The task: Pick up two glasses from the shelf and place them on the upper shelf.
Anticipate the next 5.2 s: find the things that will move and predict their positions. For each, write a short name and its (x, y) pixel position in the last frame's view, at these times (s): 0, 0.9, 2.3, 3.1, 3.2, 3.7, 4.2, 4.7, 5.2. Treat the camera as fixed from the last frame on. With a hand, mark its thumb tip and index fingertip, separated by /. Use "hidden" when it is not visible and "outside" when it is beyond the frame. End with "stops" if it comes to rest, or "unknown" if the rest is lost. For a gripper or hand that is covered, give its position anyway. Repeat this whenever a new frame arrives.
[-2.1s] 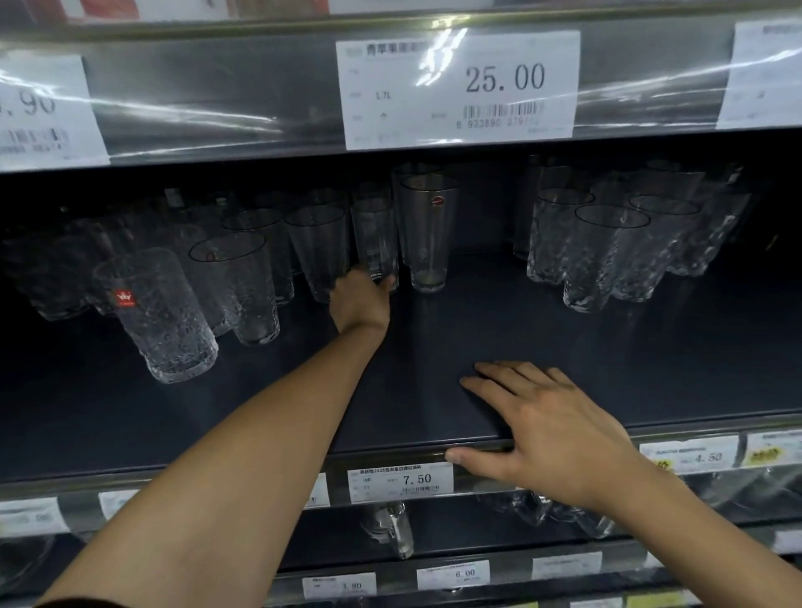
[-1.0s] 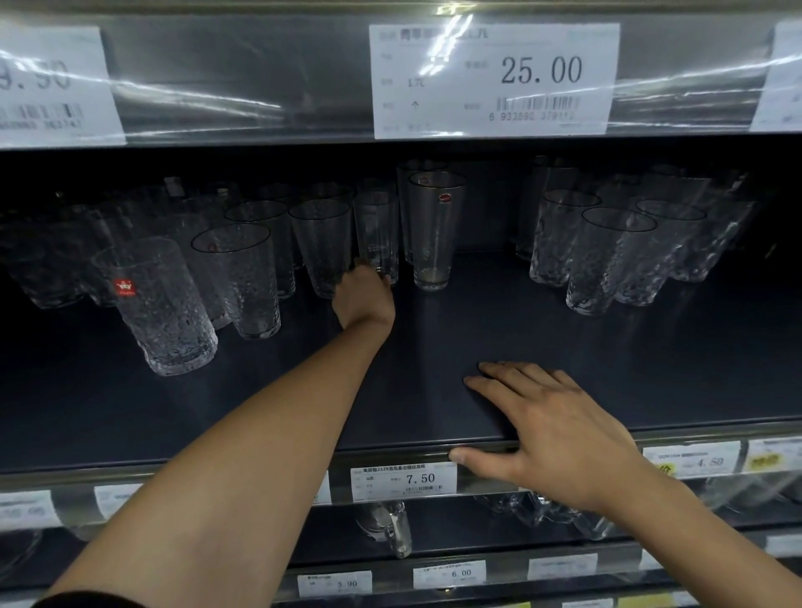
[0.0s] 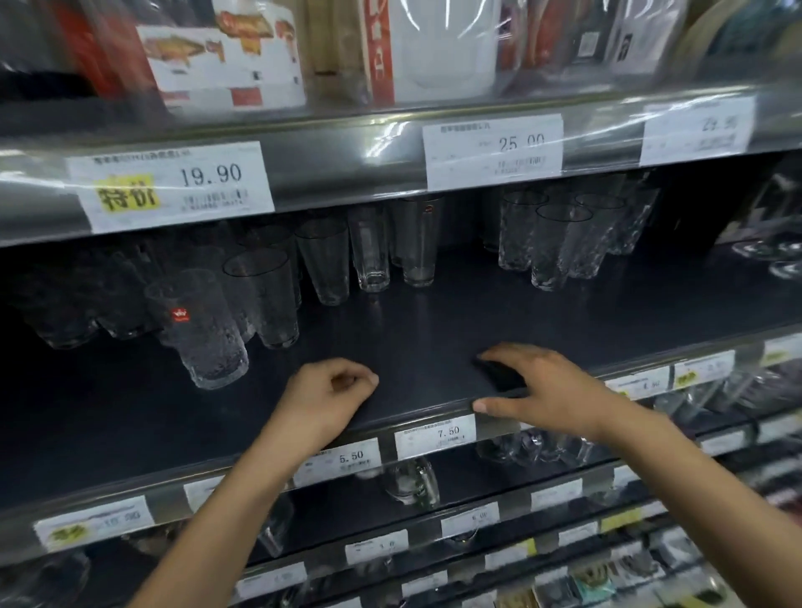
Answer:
honeycomb-patterned glass: (633, 221) (633, 221) (640, 211) (629, 208) (629, 208) (639, 213) (683, 245) (729, 243) outside
pebbled tapered glass: hidden hidden (683, 201) (655, 196) (656, 197) (680, 207) (733, 226) (761, 230) outside
left hand: (374, 375)/(380, 375) outside (659, 233)/(609, 235) (638, 227)/(606, 230) (639, 227)/(606, 230) (650, 238)/(613, 236) (694, 278)/(667, 258) (740, 247)/(704, 239) outside/(775, 278)
right hand: (477, 405)/(475, 351) outside (681, 229)/(684, 225) (641, 208)/(663, 207) (643, 210)/(666, 207) (666, 224)/(684, 220) (723, 253)/(719, 241) (741, 237)/(733, 230) outside/(773, 274)

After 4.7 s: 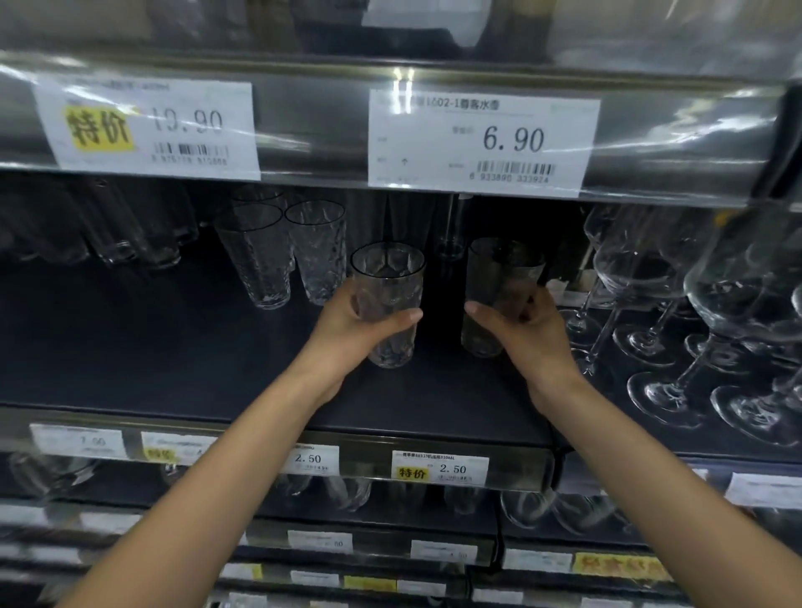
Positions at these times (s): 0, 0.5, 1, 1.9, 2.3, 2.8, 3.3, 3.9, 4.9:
honeycomb-patterned glass: (388, 305) (258, 408) outside hidden outside outside outside outside outside
pebbled tapered glass: (497, 298) (419, 362) outside outside outside outside outside outside outside
left hand: (420, 314)/(399, 291) (233, 373)/(278, 370) unknown
right hand: (468, 301)/(497, 289) (405, 350)/(360, 363) outside outside outside outside outside outside outside

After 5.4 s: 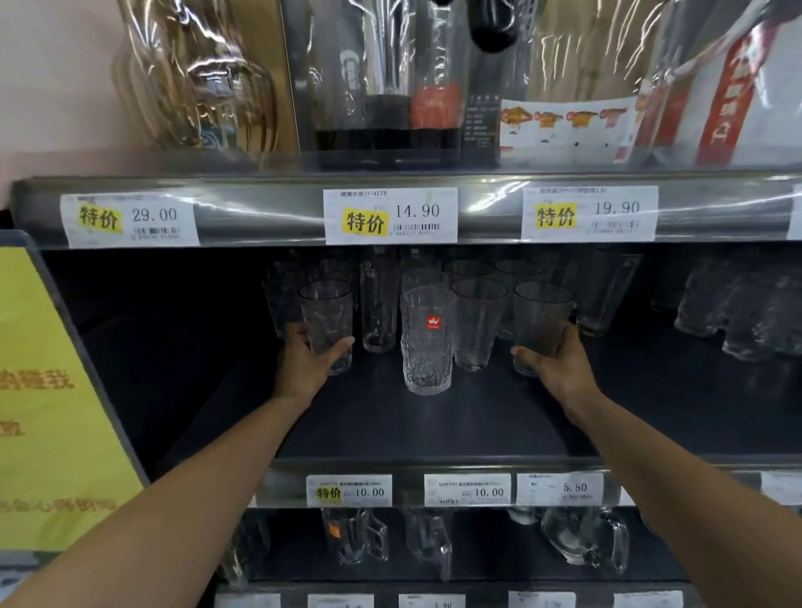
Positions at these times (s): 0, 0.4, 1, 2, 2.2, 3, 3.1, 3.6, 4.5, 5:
pebbled tapered glass: hidden hidden hidden hidden hidden (763, 315) (763, 315) (763, 315) (743, 320) outside
left hand: (351, 340)/(316, 327) (345, 336)/(320, 328) (338, 333)/(316, 326) (337, 359)/(318, 351) (335, 368)/(333, 363) (797, 501)/outside outside outside (788, 331)/(733, 313) outside/(783, 326)
right hand: (510, 349)/(543, 323) (510, 348)/(548, 329) (513, 347)/(543, 331) (515, 352)/(542, 336) (520, 356)/(542, 350) outside outside outside (794, 332)/(797, 320) outside

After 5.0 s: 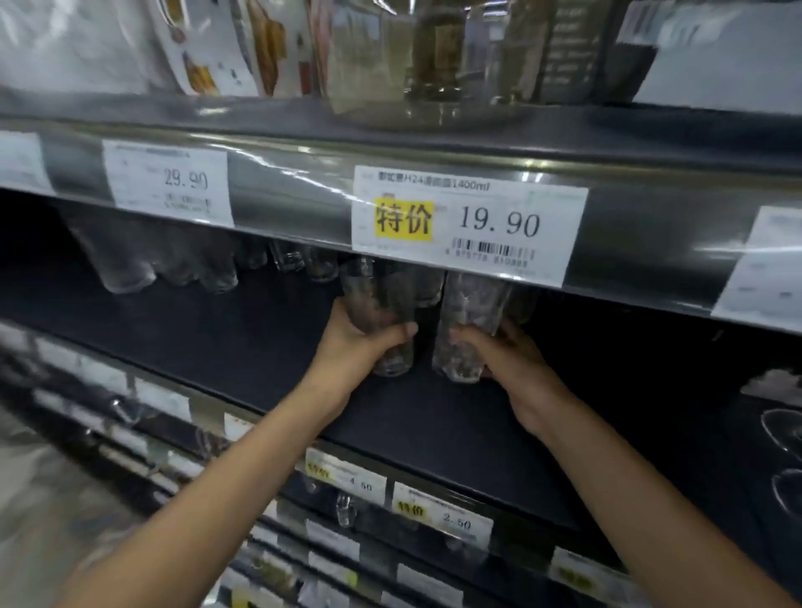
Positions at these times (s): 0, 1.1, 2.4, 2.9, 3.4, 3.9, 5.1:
pebbled tapered glass: (381, 316) outside outside outside outside outside outside
honeycomb-patterned glass: (469, 323) outside outside outside outside (29, 230) (61, 210)
left hand: (417, 324)/(387, 303) outside outside outside outside outside outside
right hand: (451, 325)/(458, 316) outside outside outside outside/(12, 242) (7, 244)/(41, 241) (46, 233)/(72, 237)

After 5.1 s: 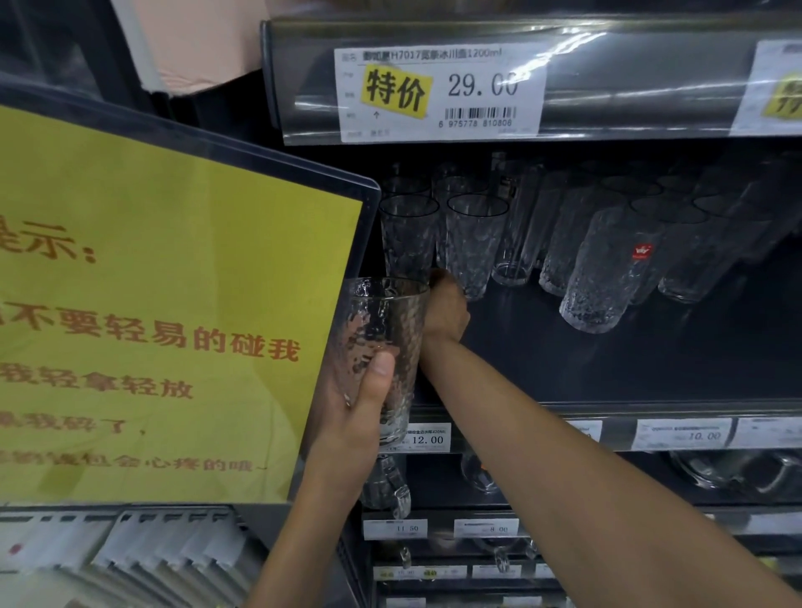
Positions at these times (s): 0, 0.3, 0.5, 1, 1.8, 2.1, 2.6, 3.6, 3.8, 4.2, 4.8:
pebbled tapered glass: (380, 361) (380, 357) (397, 359) (562, 365) outside (756, 315) (713, 294) (692, 285) stops
left hand: (386, 352)/(358, 310) (390, 347)/(358, 308) (410, 348)/(381, 312) (603, 354)/(539, 314) outside/(757, 301) outside/(713, 300) (741, 309)/(675, 304) (709, 312)/(664, 307) (708, 314)/(667, 307) (755, 337)/(766, 334) outside
right hand: (412, 278)/(425, 277) (416, 287)/(435, 287) (429, 308)/(438, 306) (663, 411)/(637, 375) outside outside outside outside outside outside outside

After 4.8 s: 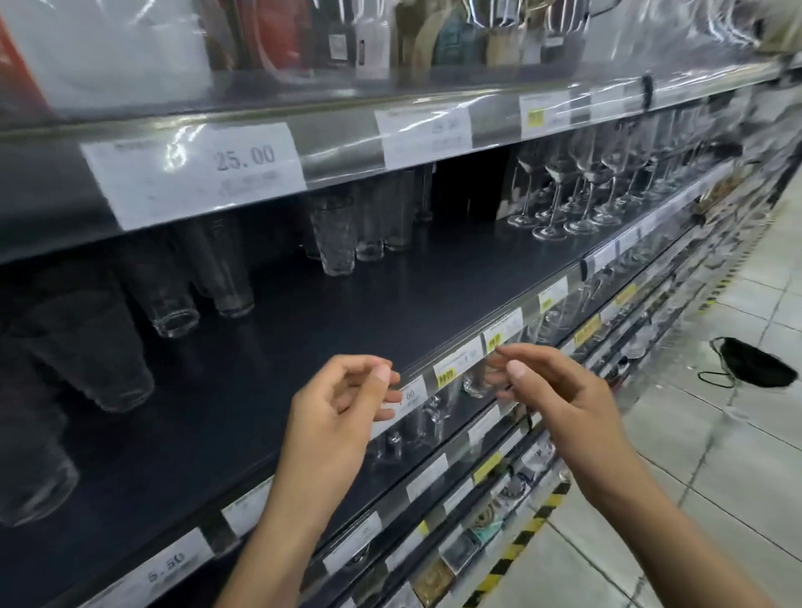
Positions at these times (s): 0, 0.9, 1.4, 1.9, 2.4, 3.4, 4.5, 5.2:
honeycomb-patterned glass: (335, 234) (332, 237) (320, 239) (366, 259) (409, 312) hidden hidden outside
tall pebbled glass: (397, 211) (385, 208) (382, 208) (430, 220) (477, 255) outside outside outside
left hand: (387, 366)/(398, 366) (364, 249)/(314, 254) (350, 241)/(313, 245) (397, 258)/(375, 255) (452, 280)/(395, 312) unknown
right hand: (515, 364)/(498, 347) (410, 233)/(417, 221) (393, 227)/(399, 213) (428, 238)/(428, 232) (510, 214)/(463, 257) unknown

